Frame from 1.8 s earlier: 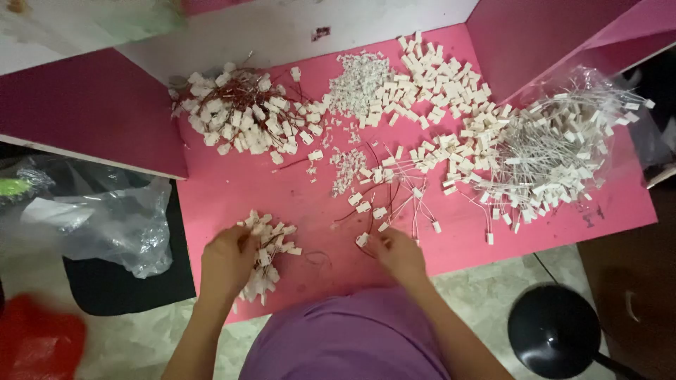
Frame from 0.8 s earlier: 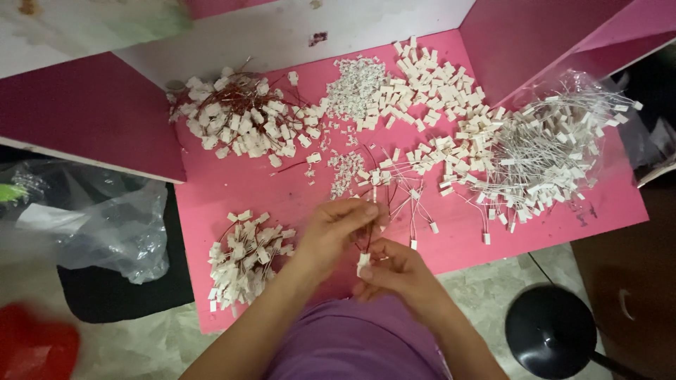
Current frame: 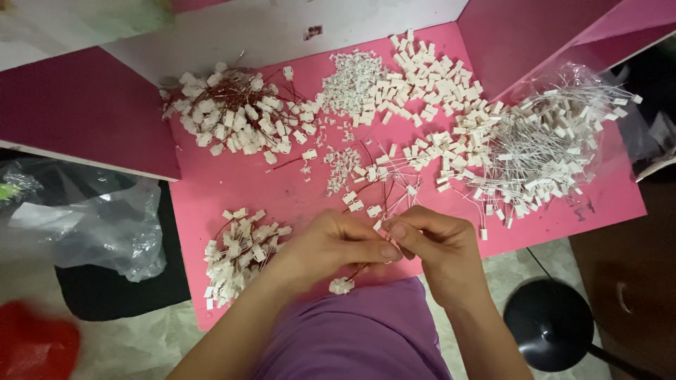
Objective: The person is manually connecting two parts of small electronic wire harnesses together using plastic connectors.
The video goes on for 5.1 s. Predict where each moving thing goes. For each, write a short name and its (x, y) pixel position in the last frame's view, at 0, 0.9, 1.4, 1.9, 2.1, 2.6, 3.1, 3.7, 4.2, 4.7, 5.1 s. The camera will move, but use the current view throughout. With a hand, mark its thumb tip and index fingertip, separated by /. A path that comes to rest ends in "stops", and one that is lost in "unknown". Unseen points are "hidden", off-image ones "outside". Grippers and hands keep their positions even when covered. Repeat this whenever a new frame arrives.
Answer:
red wire harness with white plug: (343, 284) (321, 270) (327, 267) (340, 259) hidden hidden hidden (335, 225) (347, 258) (331, 227) (338, 256)
white plastic connector housing: hidden hidden (422, 176) (403, 214) (399, 213) (385, 217) (382, 216) (391, 224) (382, 234) (370, 223) (374, 227)
left hand: (391, 252)/(392, 260) (345, 230)/(351, 239) (358, 229)/(367, 235) (375, 226)/(382, 235) (373, 224)/(376, 235) (370, 222)/(374, 234) (368, 222)/(370, 233) (308, 178)/(306, 177) (324, 188)/(323, 185) (337, 195)/(346, 177) (364, 225)/(376, 212)
right hand: (398, 228)/(390, 231) (411, 164)/(418, 160) (434, 174)/(425, 165) (418, 208)/(400, 201) (412, 213)/(396, 204) (398, 211)/(386, 204) (393, 214)/(383, 204) (397, 219)/(390, 219) (387, 222)/(380, 228) (376, 217)/(367, 220) (381, 219)/(374, 222)

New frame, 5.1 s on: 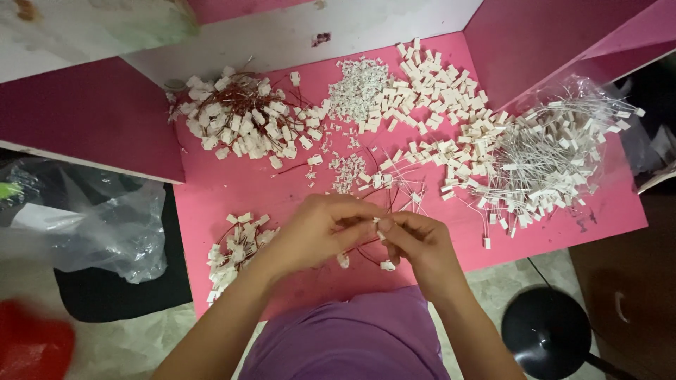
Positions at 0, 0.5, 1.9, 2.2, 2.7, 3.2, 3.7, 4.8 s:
red wire harness with white plug: (344, 260) (360, 235) (378, 287) (385, 295) (392, 317) (387, 297) (400, 292) (387, 303)
white plastic connector housing: (380, 232) (387, 225) (417, 264) (417, 267) (417, 271) (416, 274) (439, 261) (437, 263)
white wire harness with white plug: (414, 245) (414, 245) (414, 245) (414, 245) (396, 252) (400, 252) (404, 219) (416, 245)
left hand: (371, 230)/(383, 217) (380, 236)/(382, 215) (390, 219)/(386, 216) (382, 233)/(377, 227) (401, 225)/(404, 237) (398, 216)/(412, 229) (409, 217)/(417, 219) (418, 256)/(427, 269)
right hand: (387, 224)/(379, 227) (406, 217)/(399, 214) (420, 255)/(413, 259) (419, 246)/(413, 262) (412, 250)/(404, 256) (408, 250)/(402, 261) (428, 240)/(414, 234) (435, 233)/(426, 236)

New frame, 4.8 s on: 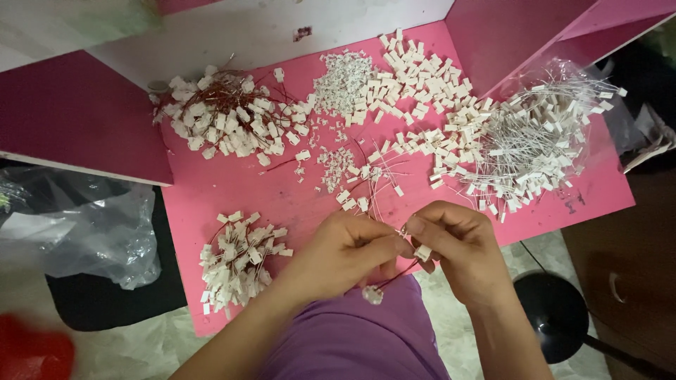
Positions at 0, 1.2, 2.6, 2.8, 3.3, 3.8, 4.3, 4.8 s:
red wire harness with white plug: (374, 294) hidden hidden hidden hidden (336, 276) (344, 262) (350, 250)
white plastic connector housing: (423, 252) (405, 242) (381, 238) (381, 244) (381, 241) (378, 246) (378, 241) (386, 237)
white wire harness with white plug: (399, 234) (392, 250) hidden hidden hidden hidden hidden (330, 251)
left hand: (401, 246)/(411, 259) (382, 258)/(379, 279) (375, 249)/(376, 267) (371, 250)/(370, 265) (363, 244)/(368, 252) (362, 248)/(367, 243) (369, 244)/(366, 239) (310, 198)/(308, 195)
right hand: (418, 222)/(411, 226) (415, 218)/(403, 225) (381, 223)/(377, 225) (384, 223)/(378, 228) (383, 221)/(375, 234) (378, 220)/(370, 240) (379, 217)/(368, 233) (389, 230)/(384, 234)

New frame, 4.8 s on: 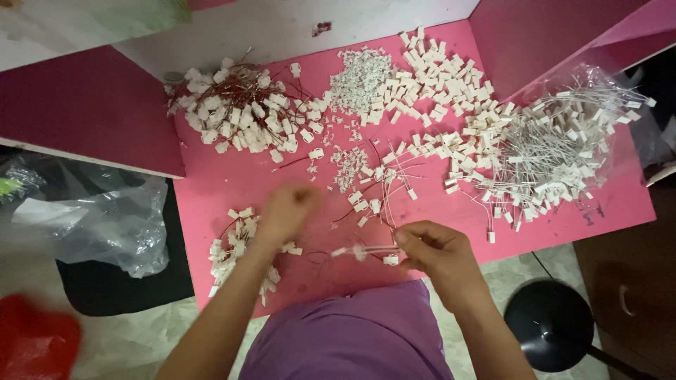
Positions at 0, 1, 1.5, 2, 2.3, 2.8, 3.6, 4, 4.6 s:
red wire harness with white plug: (360, 252) (360, 239) (359, 232) (358, 236) (357, 238) (355, 242) (249, 228) (242, 229) hidden
white plastic connector housing: (398, 241) (380, 235) (383, 230) (378, 232) (377, 231) (379, 233) (272, 217) (256, 215) hidden
red wire harness with white plug: (390, 260) (390, 260) (390, 260) (390, 260) (390, 260) (390, 260) (390, 260) (385, 262) (365, 276)
left hand: (321, 196)/(319, 193) (368, 233)/(375, 217) (376, 240)/(378, 221) (370, 238)/(378, 222) (365, 240)/(371, 226) (372, 244)/(370, 231) (261, 226)/(261, 217) (254, 230)/(248, 218) (351, 227)/(360, 226)
right hand: (401, 235)/(395, 237) (389, 221)/(379, 232) (396, 220)/(391, 222) (388, 221)/(386, 225) (391, 225)/(387, 230) (393, 225)/(389, 228) (428, 213)/(418, 210) (382, 264)/(385, 250) (372, 261)/(360, 263)

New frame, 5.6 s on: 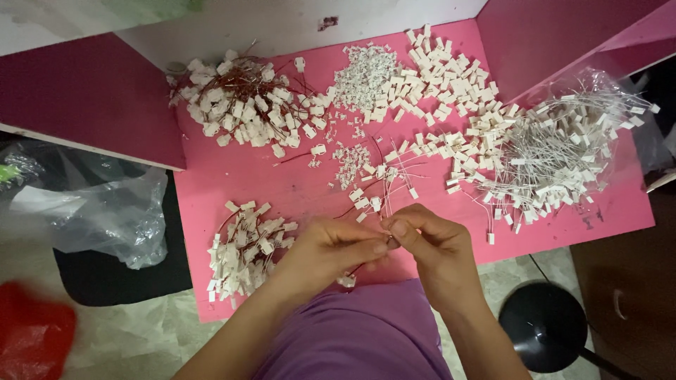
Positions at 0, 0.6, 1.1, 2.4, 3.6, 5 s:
red wire harness with white plug: (348, 280) (332, 270) (304, 257) (323, 267) hidden (339, 253)
left hand: (380, 249)/(389, 248) (373, 246)/(374, 252) (331, 227)/(332, 232) (361, 227)/(357, 236) (358, 228)/(356, 242) (370, 215)/(378, 204)
right hand: (397, 228)/(386, 227) (388, 224)/(376, 229) (368, 166)/(369, 157) (381, 229)/(372, 218) (378, 229)/(372, 210) (391, 213)/(379, 218)

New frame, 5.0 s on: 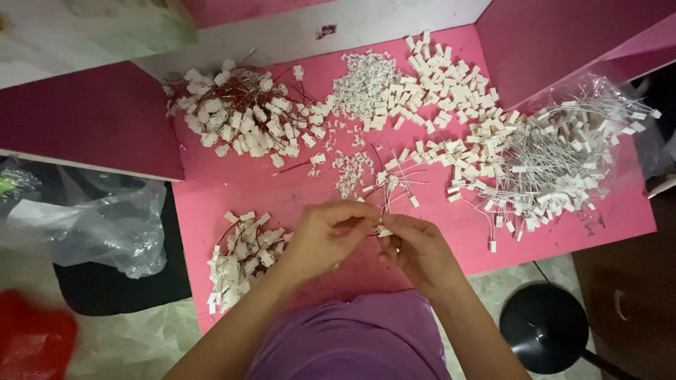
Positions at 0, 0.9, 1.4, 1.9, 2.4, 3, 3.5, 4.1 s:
red wire harness with white plug: (337, 265) (361, 246) (362, 246) (362, 259) (355, 257) (368, 279) (376, 350) (362, 344)
white plastic connector housing: (383, 231) (388, 240) (385, 240) (376, 256) (374, 250) (396, 262) (418, 299) (399, 289)
white wire harness with white plug: (398, 243) (398, 243) (398, 243) (398, 243) (398, 243) (397, 262) (397, 282) (381, 273)
left hand: (369, 224)/(377, 212) (379, 251)/(383, 232) (375, 252)/(381, 230) (370, 266)/(365, 257) (369, 270)/(373, 250) (377, 259)/(382, 248) (396, 214)/(404, 219) (376, 222)/(397, 220)
right hand: (391, 220)/(378, 225) (404, 232)/(402, 236) (403, 231)/(401, 236) (386, 249)/(385, 252) (404, 222)/(411, 219) (393, 247)/(402, 250) (403, 279)/(397, 282) (385, 274)/(384, 279)

